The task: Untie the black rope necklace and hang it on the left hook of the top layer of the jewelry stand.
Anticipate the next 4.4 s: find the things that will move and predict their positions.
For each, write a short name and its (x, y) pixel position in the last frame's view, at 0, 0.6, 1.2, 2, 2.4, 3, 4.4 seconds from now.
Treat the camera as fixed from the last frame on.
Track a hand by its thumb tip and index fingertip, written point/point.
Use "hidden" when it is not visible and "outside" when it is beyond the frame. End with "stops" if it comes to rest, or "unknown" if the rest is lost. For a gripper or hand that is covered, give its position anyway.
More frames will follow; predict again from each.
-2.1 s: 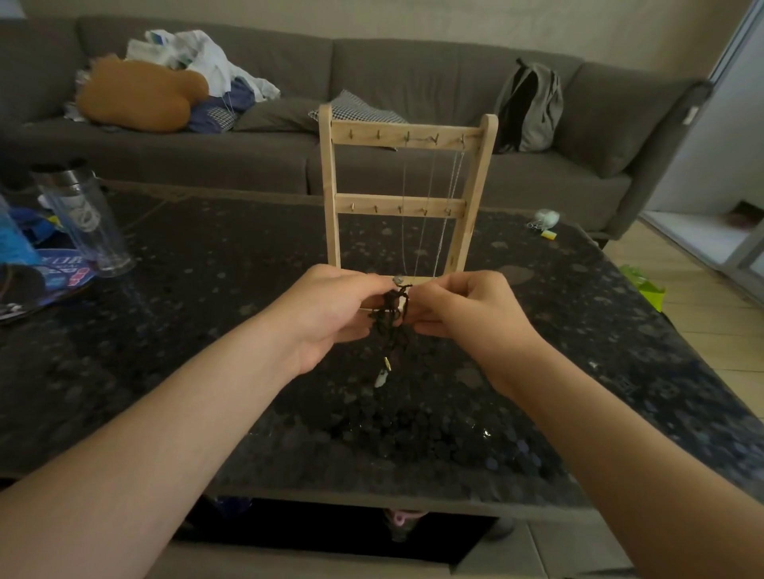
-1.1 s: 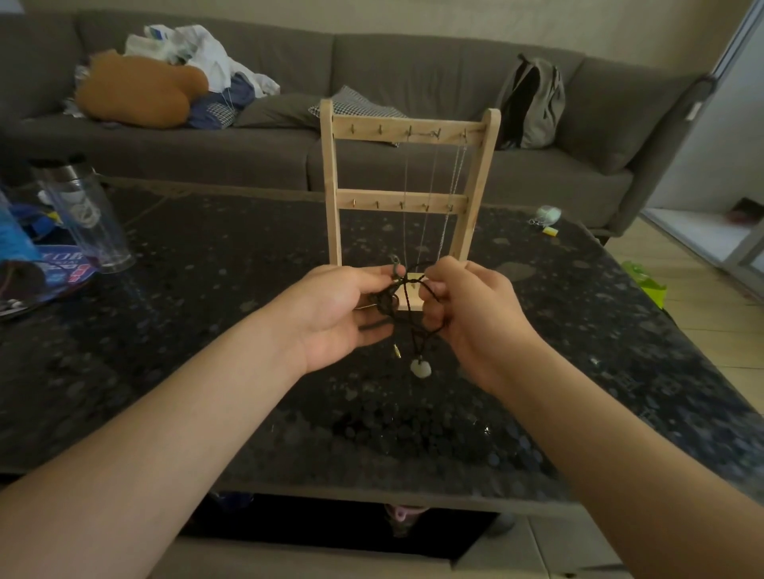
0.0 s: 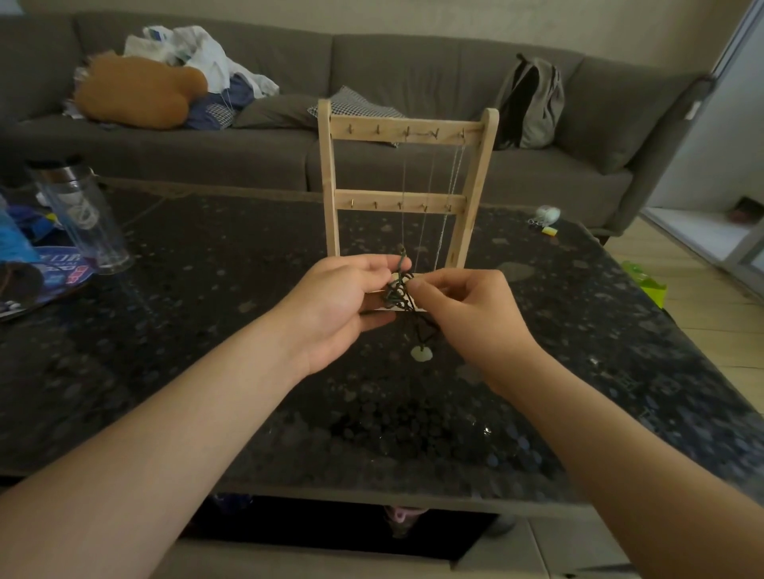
left hand: (378, 280)/(408, 271) (377, 276)/(371, 258) (364, 270)/(369, 254) (384, 283)/(389, 254) (390, 302)/(400, 251) (390, 275)/(397, 298) (395, 314)/(399, 315)
right hand: (415, 278)/(406, 290) (413, 285)/(406, 290) (415, 285)/(410, 292) (428, 269)/(425, 288) (418, 281)/(416, 266) (436, 274)/(440, 253) (449, 267)/(428, 281)

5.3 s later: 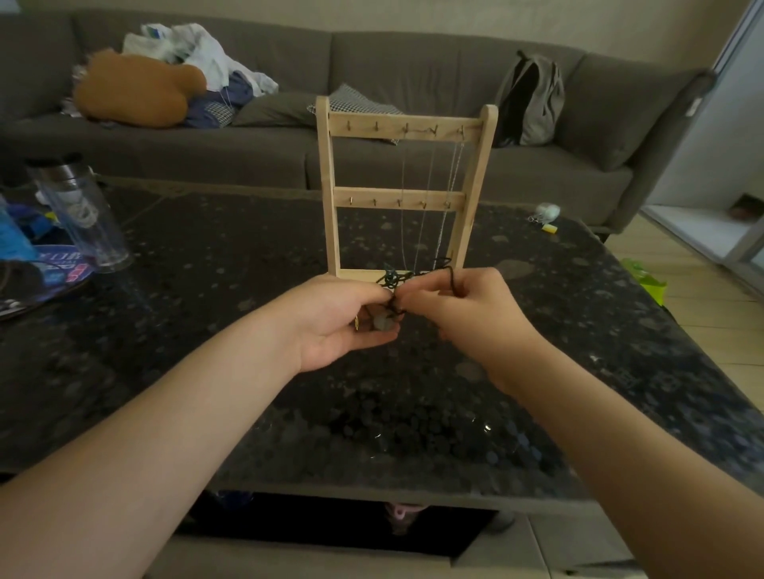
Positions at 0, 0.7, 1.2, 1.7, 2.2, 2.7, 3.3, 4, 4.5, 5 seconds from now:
black rope necklace with pale pendant: (395, 293) (398, 290) (397, 285) (402, 276) (405, 282) (399, 301) (384, 312) (387, 302) (393, 294) (399, 295)
left hand: (391, 302)/(403, 300) (372, 312)/(393, 304) (379, 301)/(398, 299) (387, 293)/(399, 283) (376, 304)/(383, 263) (351, 283)/(376, 268) (348, 254)/(376, 256) (374, 265)/(395, 261) (374, 239)/(387, 233) (377, 233)/(391, 236)
right hand: (405, 295)/(404, 294) (425, 277)/(415, 290) (431, 266)/(418, 273) (428, 273)/(418, 270) (433, 274)/(422, 276) (418, 308)/(425, 318) (387, 302)/(394, 317) (407, 271)/(412, 296) (426, 263)/(415, 274) (421, 274)/(421, 258)

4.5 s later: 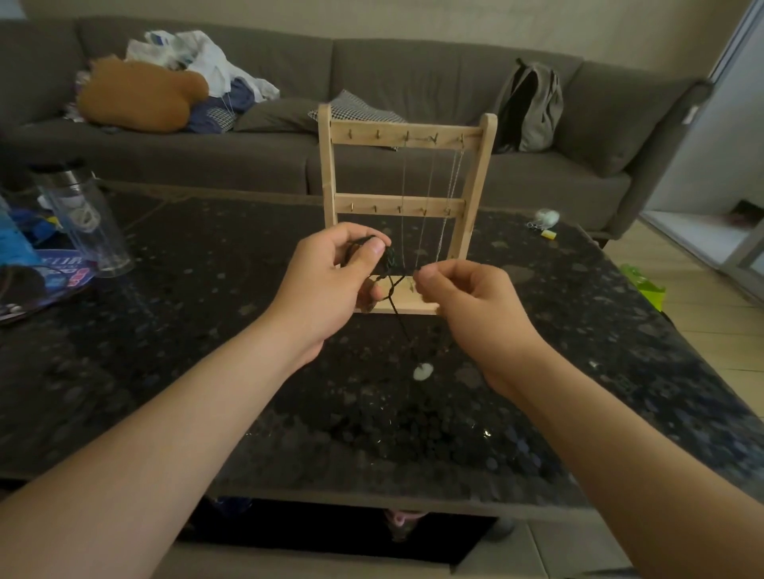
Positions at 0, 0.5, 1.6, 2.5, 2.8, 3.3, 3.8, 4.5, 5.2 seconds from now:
black rope necklace with pale pendant: (393, 300) (399, 301) (413, 304) (392, 295) (393, 299) (397, 302) (389, 310) (371, 303) (380, 312)
left hand: (375, 246)/(388, 240) (378, 240)/(392, 243) (410, 280)/(417, 289) (376, 253)/(384, 251) (387, 260)/(395, 259) (367, 287)/(395, 277) (396, 268)/(417, 265) (378, 264)/(385, 271) (389, 280)/(406, 275)
right hand: (426, 269)/(415, 281) (421, 281)/(421, 264) (425, 268)/(415, 280) (426, 275)/(423, 263) (416, 279)/(401, 283) (417, 282)/(411, 275) (420, 292)/(411, 278) (452, 258)/(445, 272) (418, 282)/(414, 268)

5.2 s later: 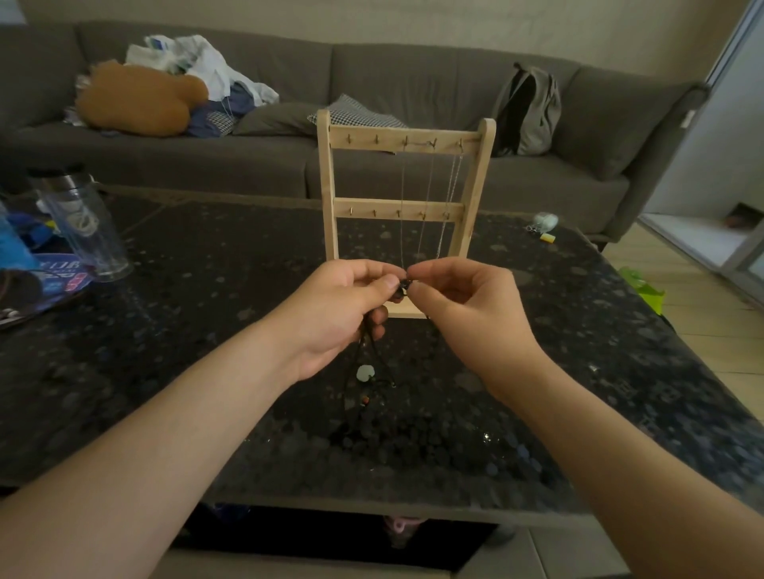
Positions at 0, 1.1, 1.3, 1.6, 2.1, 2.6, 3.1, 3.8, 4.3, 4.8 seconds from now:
black rope necklace with pale pendant: (380, 318) (381, 322) (381, 322) (384, 318) (391, 318) (389, 310) (388, 312) (411, 301) (393, 304) (383, 307)
left hand: (388, 285)/(405, 280) (388, 270)/(396, 277) (394, 267)/(402, 281) (385, 268)/(400, 280) (395, 284)/(407, 281) (388, 269)/(397, 255) (374, 258)/(403, 243) (418, 265)/(425, 266) (401, 242)/(410, 264) (396, 288)/(421, 252)
right hand: (417, 287)/(413, 273) (424, 301)/(412, 291) (397, 309)/(405, 294) (410, 301)/(403, 300) (421, 280)/(416, 285) (426, 268)/(422, 269) (417, 274)/(411, 270) (429, 267)/(417, 270) (423, 275)/(426, 273) (431, 257)/(422, 254)

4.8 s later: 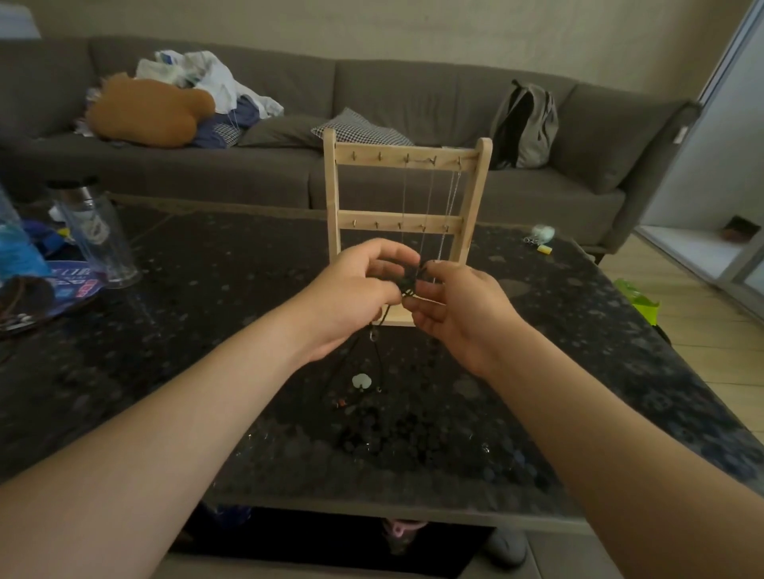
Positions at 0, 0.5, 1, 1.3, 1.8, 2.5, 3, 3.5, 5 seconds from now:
black rope necklace with pale pendant: (384, 315) (383, 317) (391, 304) (395, 301) (390, 306) (378, 309) (380, 318) (386, 311) (404, 321)
left hand: (397, 297)/(421, 263) (406, 300)/(400, 273) (406, 306)/(402, 282) (399, 294)/(404, 291) (392, 287)/(407, 283) (391, 277)/(401, 282) (391, 289)/(403, 287) (375, 270)/(392, 269) (407, 275)/(421, 294)
right hand: (431, 268)/(422, 265) (403, 291)/(401, 280) (408, 293)/(410, 277) (415, 299)/(415, 272) (411, 297)/(408, 275) (410, 291)/(406, 281) (409, 289)/(405, 287) (414, 281)/(406, 286) (432, 287)/(423, 292)

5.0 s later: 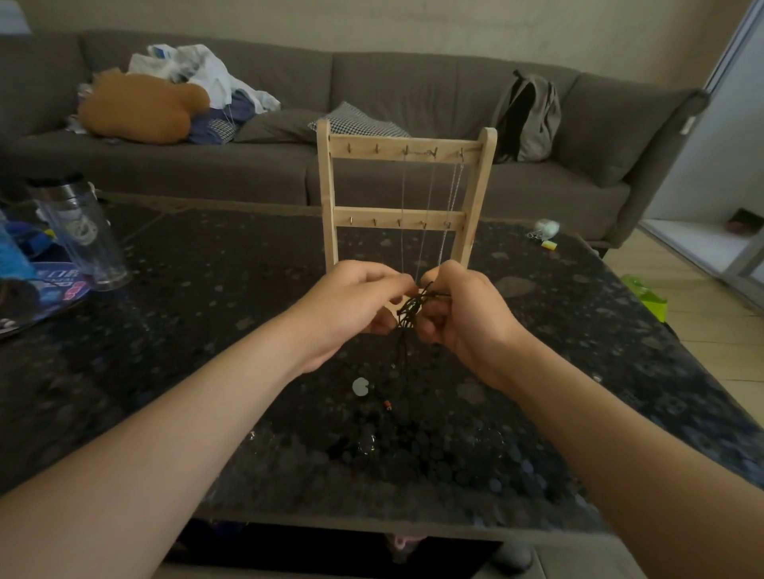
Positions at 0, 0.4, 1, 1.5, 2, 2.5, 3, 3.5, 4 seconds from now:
black rope necklace with pale pendant: (405, 324) (408, 329) (398, 316) (392, 314) (406, 313) (415, 314) (421, 311) (412, 307) (409, 298)
left hand: (407, 275)/(422, 295) (417, 316)/(419, 297) (398, 276)/(402, 291) (355, 249)/(365, 253) (362, 264)/(361, 258) (375, 297)/(330, 263) (360, 278)/(388, 317) (395, 279)/(400, 300) (382, 294)/(388, 291)
right hand: (434, 288)/(424, 293) (433, 293)/(420, 301) (431, 281)/(422, 288) (423, 289)/(420, 288) (460, 267)/(438, 270) (432, 273)/(423, 275) (431, 288)/(414, 277) (418, 297)/(415, 284) (431, 288)/(409, 273)

